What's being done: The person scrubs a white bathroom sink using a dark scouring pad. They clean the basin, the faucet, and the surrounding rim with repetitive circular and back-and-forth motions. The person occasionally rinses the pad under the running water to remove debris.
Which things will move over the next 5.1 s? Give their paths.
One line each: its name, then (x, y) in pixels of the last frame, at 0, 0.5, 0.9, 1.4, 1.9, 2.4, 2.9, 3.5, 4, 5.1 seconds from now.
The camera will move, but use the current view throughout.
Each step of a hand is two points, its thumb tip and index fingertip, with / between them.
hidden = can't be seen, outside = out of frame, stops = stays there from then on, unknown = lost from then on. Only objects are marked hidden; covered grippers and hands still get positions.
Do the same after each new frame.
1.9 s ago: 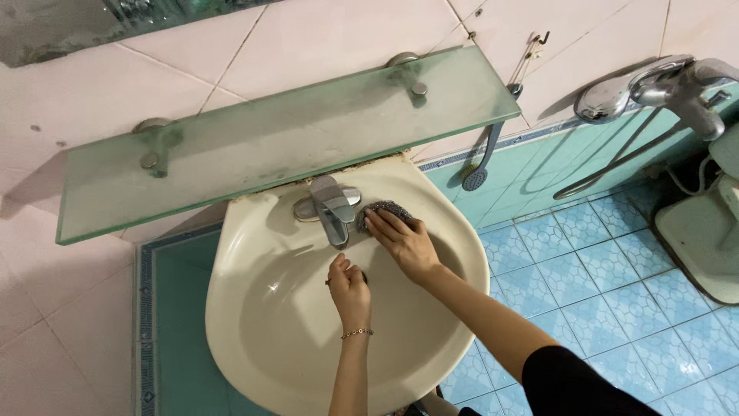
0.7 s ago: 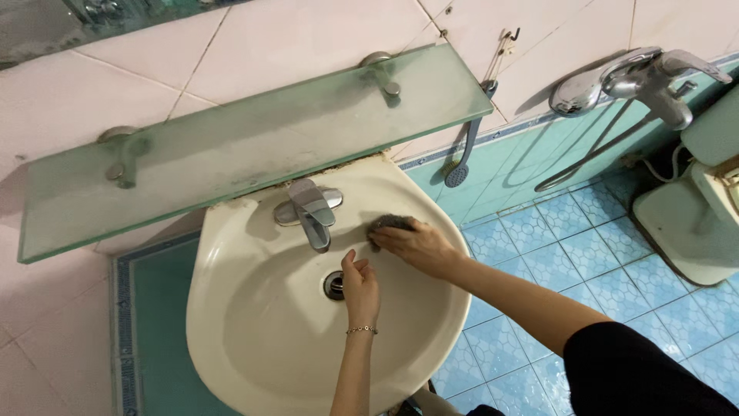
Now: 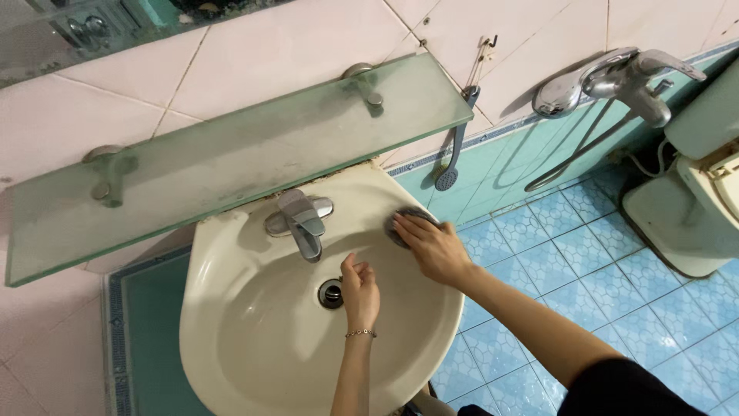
dark steel scouring pad: (409, 226) (409, 216) (415, 206) (460, 294) (426, 238) (441, 286) (353, 373) (250, 363) (239, 334) (230, 267)
left hand: (368, 268)/(352, 252) (368, 271)/(353, 257) (378, 275)/(364, 260) (385, 277)/(371, 261) (402, 274)/(395, 252) (397, 271)/(387, 253) (359, 271)/(345, 256) (307, 286)/(292, 267) (273, 281)/(260, 262) (230, 274)/(218, 254)
right hand: (417, 247)/(397, 221) (412, 241)/(397, 213) (420, 229)/(401, 202) (467, 320)/(447, 291) (435, 262)/(411, 237) (441, 315)/(424, 286) (383, 397)/(357, 378) (264, 383)/(232, 369) (250, 369)/(230, 345) (234, 319)/(219, 279)

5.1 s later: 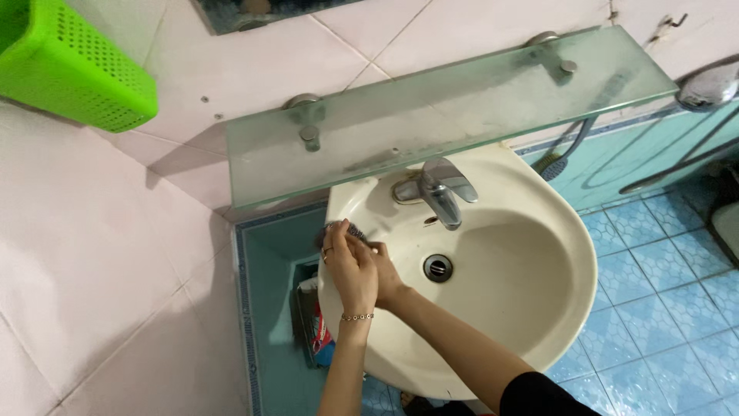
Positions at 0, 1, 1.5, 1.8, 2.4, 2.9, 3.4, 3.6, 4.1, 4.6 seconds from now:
dark steel scouring pad: (343, 236) (372, 210) (398, 217) (379, 218) (360, 226) (362, 218) (363, 219) (363, 219) (346, 235) (358, 246)
left hand: (355, 241)/(346, 220) (378, 239)/(368, 217) (384, 235)/(380, 216) (372, 233)/(366, 218) (353, 236)/(352, 226) (361, 238)/(355, 223) (358, 231)/(353, 221) (355, 236)/(352, 227) (335, 257)/(325, 242) (355, 280)/(341, 262)
right hand: (344, 286)/(333, 247) (368, 249)/(365, 211) (387, 260)/(387, 224) (374, 261)/(374, 219) (356, 269)/(352, 228) (363, 259)/(358, 218) (360, 263)/(357, 223) (360, 261)/(355, 221) (362, 263)/(338, 231) (366, 282)/(350, 247)

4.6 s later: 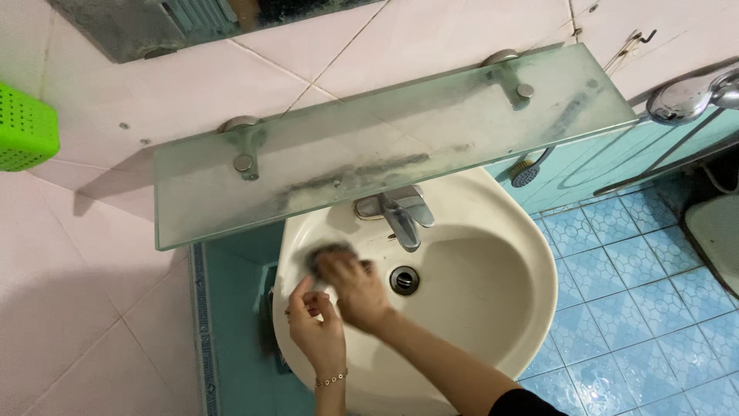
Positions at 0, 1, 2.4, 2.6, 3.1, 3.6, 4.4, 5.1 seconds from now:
dark steel scouring pad: (329, 260) (415, 232) (447, 226) (444, 214) (398, 241) (430, 201) (445, 204) (427, 192)
left hand: (323, 297)/(309, 279) (338, 293)/(325, 274) (388, 288)/(381, 269) (390, 289)/(383, 269) (390, 290)/(383, 271) (385, 291)/(378, 273) stops
right hand: (337, 297)/(321, 261) (415, 262)/(405, 231) (435, 269)/(438, 226) (442, 252)/(442, 208) (403, 275)/(395, 245) (422, 230)/(420, 189) (443, 227)/(448, 188) (413, 213)/(415, 180)

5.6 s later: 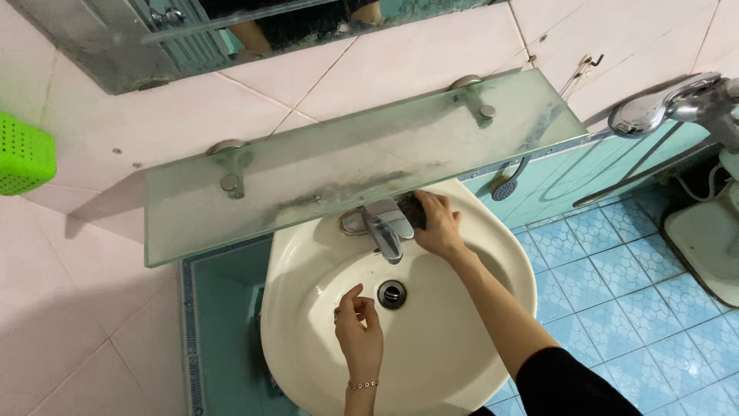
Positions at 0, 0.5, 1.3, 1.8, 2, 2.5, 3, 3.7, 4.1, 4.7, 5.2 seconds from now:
dark steel scouring pad: (415, 209) (419, 213) (361, 249) (339, 250) (335, 227) (318, 224) (317, 226) (323, 227) (300, 211) (296, 241) (451, 222)
left hand: (370, 305)/(363, 288) (390, 299)/(382, 282) (366, 301)/(341, 280) (355, 298)/(328, 282) (341, 297)/(314, 284) (323, 304)/(298, 290) (318, 308)/(293, 293) (322, 318)/(299, 302) (307, 321)/(283, 304) (319, 315)/(297, 299) (349, 310)/(327, 291)
right hand: (419, 231)/(417, 191) (421, 239)/(417, 197) (380, 280)/(356, 244) (347, 284)/(331, 245) (325, 262)/(326, 220) (310, 252)/(309, 213) (321, 267)/(299, 233) (324, 254)/(321, 214) (298, 229)/(293, 198) (299, 279)/(284, 245) (444, 253)/(443, 217)

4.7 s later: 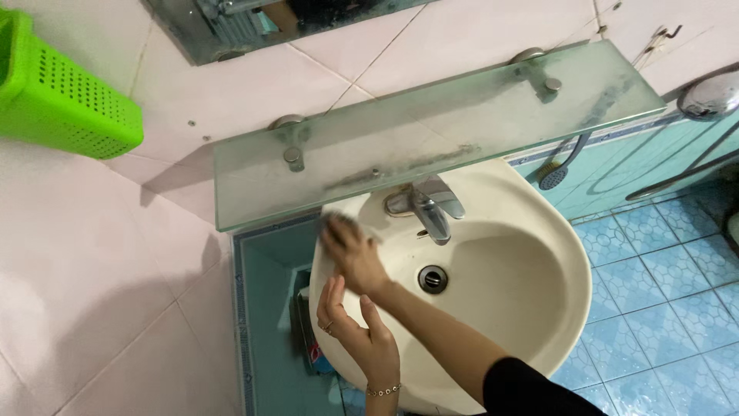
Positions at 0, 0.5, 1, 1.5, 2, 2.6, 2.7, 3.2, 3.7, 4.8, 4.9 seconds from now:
dark steel scouring pad: (337, 229) (494, 212) (494, 143) (518, 140) (539, 233) (498, 343) (530, 302) (481, 336) (484, 252) (467, 290) (469, 273)
left hand: (365, 298)/(343, 282) (395, 294)/(373, 274) (399, 296)/(377, 276) (406, 293)/(383, 273) (412, 302)/(391, 281) (414, 310)/(393, 287) (416, 311)/(395, 287) (444, 309)/(432, 286) (452, 306)/(441, 284) (435, 302)/(424, 282) (435, 303)/(424, 286)
right hand: (340, 266)/(326, 233) (485, 243)/(485, 206) (494, 135)/(479, 132) (497, 145)/(507, 137) (528, 264)/(529, 227) (511, 370)/(491, 354) (527, 324)/(510, 311) (484, 369)/(475, 353) (497, 277)/(473, 257) (473, 322)/(451, 291) (475, 307)/(454, 273)

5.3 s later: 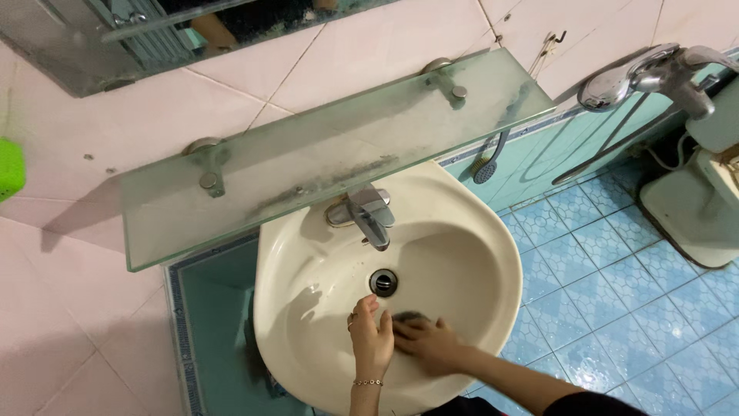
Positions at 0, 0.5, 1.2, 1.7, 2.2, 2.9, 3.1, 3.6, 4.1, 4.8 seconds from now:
dark steel scouring pad: (409, 327) (410, 285) (394, 274) (401, 282) (354, 282) (348, 310) (354, 313) (367, 282) (310, 336) (307, 354)
left hand: (387, 313)/(375, 298) (386, 315)/(372, 300) (378, 319)/(368, 307) (376, 309)/(368, 292) (340, 307)/(330, 288) (353, 301)/(354, 303) (372, 322)/(361, 305) (382, 306)/(380, 274) (332, 352)/(320, 329) (319, 377)/(318, 354)
right hand: (417, 356)/(393, 335) (413, 317)/(396, 289) (402, 307)/(379, 275) (399, 317)/(388, 285) (343, 320)/(349, 277) (366, 338)/(355, 325) (389, 305)/(380, 293) (422, 304)/(413, 290) (406, 313)/(395, 303) (399, 320)/(386, 305)

